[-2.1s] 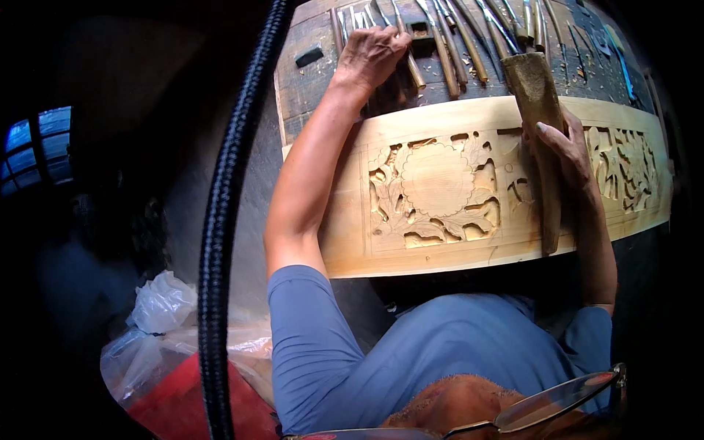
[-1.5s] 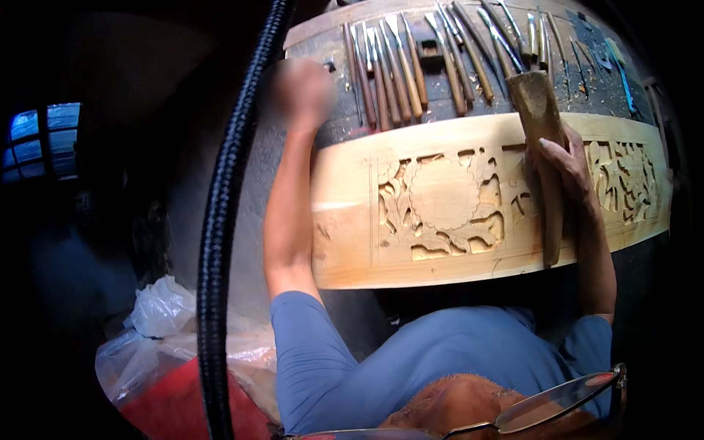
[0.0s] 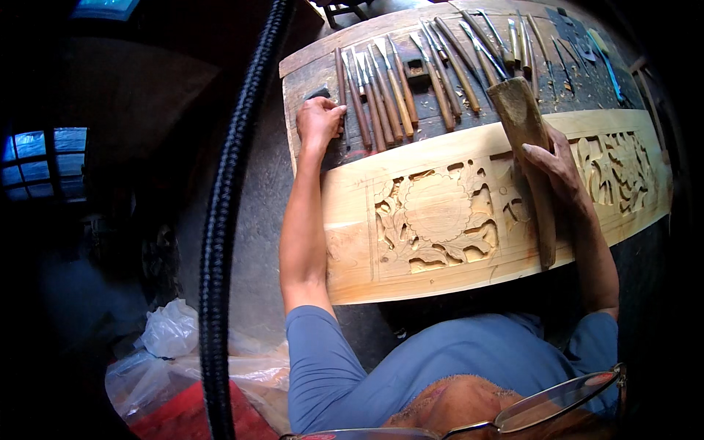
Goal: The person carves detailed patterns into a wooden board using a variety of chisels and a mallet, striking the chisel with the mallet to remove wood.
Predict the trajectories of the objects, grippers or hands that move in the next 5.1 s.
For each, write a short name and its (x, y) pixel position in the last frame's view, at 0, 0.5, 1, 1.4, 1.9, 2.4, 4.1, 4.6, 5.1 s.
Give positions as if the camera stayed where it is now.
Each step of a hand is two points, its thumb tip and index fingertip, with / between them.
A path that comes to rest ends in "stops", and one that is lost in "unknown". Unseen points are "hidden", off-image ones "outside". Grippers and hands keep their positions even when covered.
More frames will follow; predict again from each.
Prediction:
wooden mallet: (529, 156) (533, 152) (539, 152) (541, 152) (541, 152) (541, 151) (530, 81) hidden hidden
narrow chisel with reddish-brown handle: (342, 92) (317, 104) (286, 224) (303, 210) (316, 204) (321, 204) (328, 251) (336, 260) (343, 267)
left hand: (344, 105)/(340, 110) (339, 109)/(333, 112) (357, 208)/(346, 193) (378, 213)/(372, 198) (381, 214)/(379, 197) (382, 214)/(380, 198) (394, 205)/(399, 193) (397, 207)/(401, 196) (403, 209)/(407, 200)
right hand: (526, 147)/(517, 130) (528, 143)/(520, 135) (532, 139)/(526, 134) (533, 138)/(526, 132) (533, 138)/(526, 132) (533, 137)/(526, 133) (525, 113)/(520, 61) unknown

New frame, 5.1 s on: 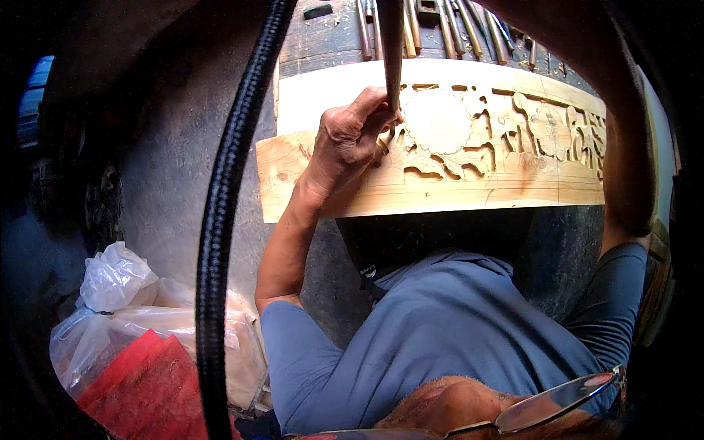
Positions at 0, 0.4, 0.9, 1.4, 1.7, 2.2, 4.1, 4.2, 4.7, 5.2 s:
wooden mallet: hidden hidden hidden (586, 19) hidden hidden (536, 27) (531, 21) outside (553, 118)
narrow chisel with reddish-brown handle: (392, 53) (389, 50) (387, 48) (390, 46) (405, 43) (412, 49) (403, 53) (402, 53) (409, 58) (359, 39)
left hand: (393, 113)/(399, 103) (395, 87)/(391, 74) (397, 85)/(392, 75) (404, 79)/(403, 75) (412, 86)/(408, 84) (415, 93)/(410, 88) (406, 99)/(404, 92) (405, 102)/(403, 92) (407, 104)/(407, 98) (332, 21)/(346, 9)

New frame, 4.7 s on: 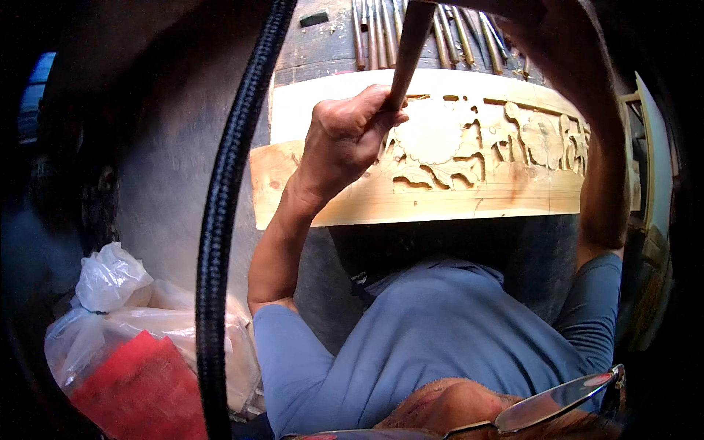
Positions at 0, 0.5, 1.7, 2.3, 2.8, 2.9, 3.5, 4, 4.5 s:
wooden mallet: (508, 9) (550, 126) (544, 141) (547, 138) (555, 132) (558, 132) (606, 158) (617, 169) (611, 171)
narrow chisel with reddish-brown handle: (406, 66) (356, 45) hidden (362, 36) stops
wide flat chisel with brown handle: (439, 33) (439, 33) (439, 33) (446, 28) outside outside (491, 158) (477, 140) (468, 129)
left hand: (402, 113)/(402, 107) (330, 26)/(345, 15) (382, 22)/(399, 15) (433, 49)/(448, 46) outside (413, 3)/outside (525, 178)/(526, 136) (513, 160)/(505, 119) (504, 146)/(489, 107)

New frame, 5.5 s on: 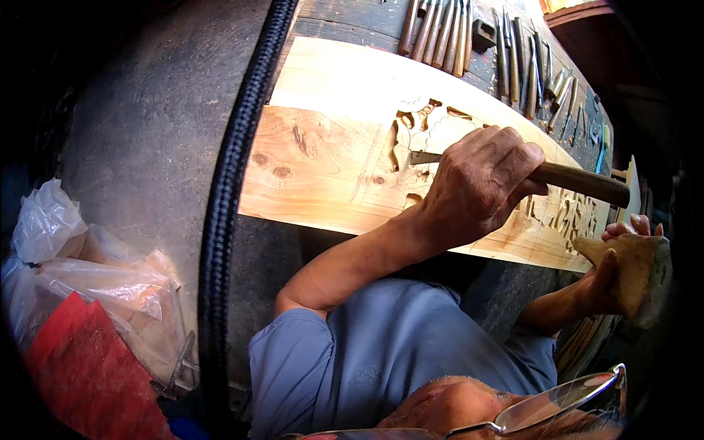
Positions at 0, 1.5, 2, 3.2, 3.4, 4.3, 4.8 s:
wooden mallet: (629, 267) (588, 255) (593, 253) (592, 236) (594, 238) (599, 237) (626, 244)
wide flat chisel with brown handle: (523, 170) (505, 192) (501, 186) (508, 189) (509, 193) (511, 181) (511, 193)
left hand: (538, 197)/(536, 166) (520, 206)/(515, 185) (517, 199)/(514, 180) (522, 205)/(520, 181) (523, 210)/(523, 186) (528, 199)/(519, 176) (520, 212)/(509, 189)
right hand: (615, 250)/(656, 228) (603, 252)/(605, 217) (608, 243)/(615, 221) (572, 231)/(594, 225) (573, 233)/(599, 225) (575, 231)/(609, 231) (610, 246)/(637, 247)

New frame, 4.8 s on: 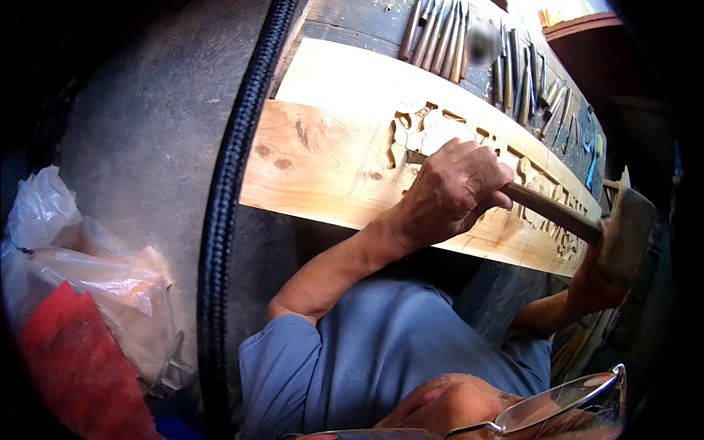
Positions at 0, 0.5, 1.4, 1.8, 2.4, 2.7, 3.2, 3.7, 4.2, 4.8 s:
wooden mallet: (619, 242) (613, 253) (596, 258) (588, 252) (602, 259) (596, 240) (580, 223) (578, 230) (583, 235) (586, 238)
wide flat chisel with brown handle: (506, 189) (504, 214) (516, 203) (501, 186) (505, 183) (504, 181) (498, 177) (496, 190) (504, 190) (503, 188)
left hand: (514, 204)/(504, 184) (530, 240)/(511, 220) (523, 212)/(527, 194) (510, 197)/(513, 178) (512, 194)/(516, 174) (511, 190)/(513, 173) (508, 185)/(506, 171) (512, 202)/(522, 185) (509, 200)/(517, 181) (508, 199)/(516, 180)
right hand: (603, 244)/(631, 245) (585, 242)/(616, 247) (571, 246)/(606, 260) (566, 236)/(601, 248) (590, 233)/(616, 237) (581, 224)/(608, 227) (560, 220)/(590, 215) (559, 230)/(583, 224) (560, 233)/(585, 225) (559, 236)/(591, 232)

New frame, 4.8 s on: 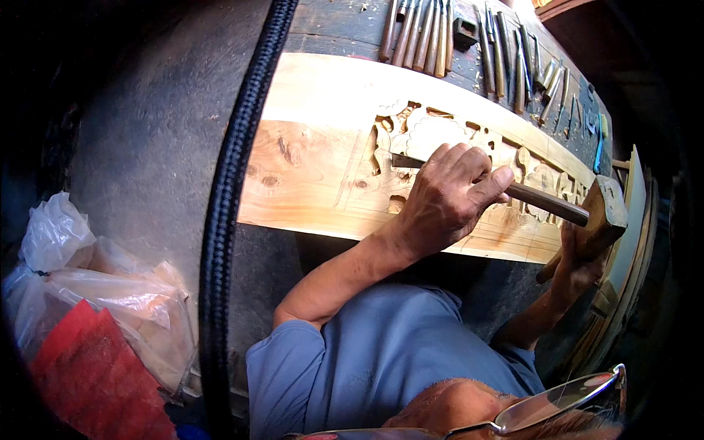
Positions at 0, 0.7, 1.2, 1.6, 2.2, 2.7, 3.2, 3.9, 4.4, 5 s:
wooden mallet: (594, 227) (610, 261) (625, 304) (623, 293) (527, 179) (518, 184) (517, 181) (525, 180) (530, 180) (615, 78)
wide flat chisel with brown handle: (495, 185) (495, 192) (496, 196) (517, 224) (225, 142) (219, 137) (244, 80) (308, 73) (350, 61) (454, 104)
left hand: (502, 195)/(508, 175) (501, 201)/(505, 180) (498, 203)/(500, 187) (528, 239)/(532, 225) (283, 168)/(274, 143) (298, 179)/(289, 171) (317, 112)/(312, 97) (387, 122)/(389, 104) (399, 121)/(400, 108) (417, 126)/(418, 113)
right hand: (565, 228)/(600, 220) (592, 242)/(626, 247) (588, 244)/(628, 244) (596, 252)/(620, 261) (513, 186)/(544, 155) (512, 184)/(537, 157) (514, 185)/(537, 155) (516, 183)/(542, 152) (524, 182)/(545, 150) (606, 113)/(631, 81)

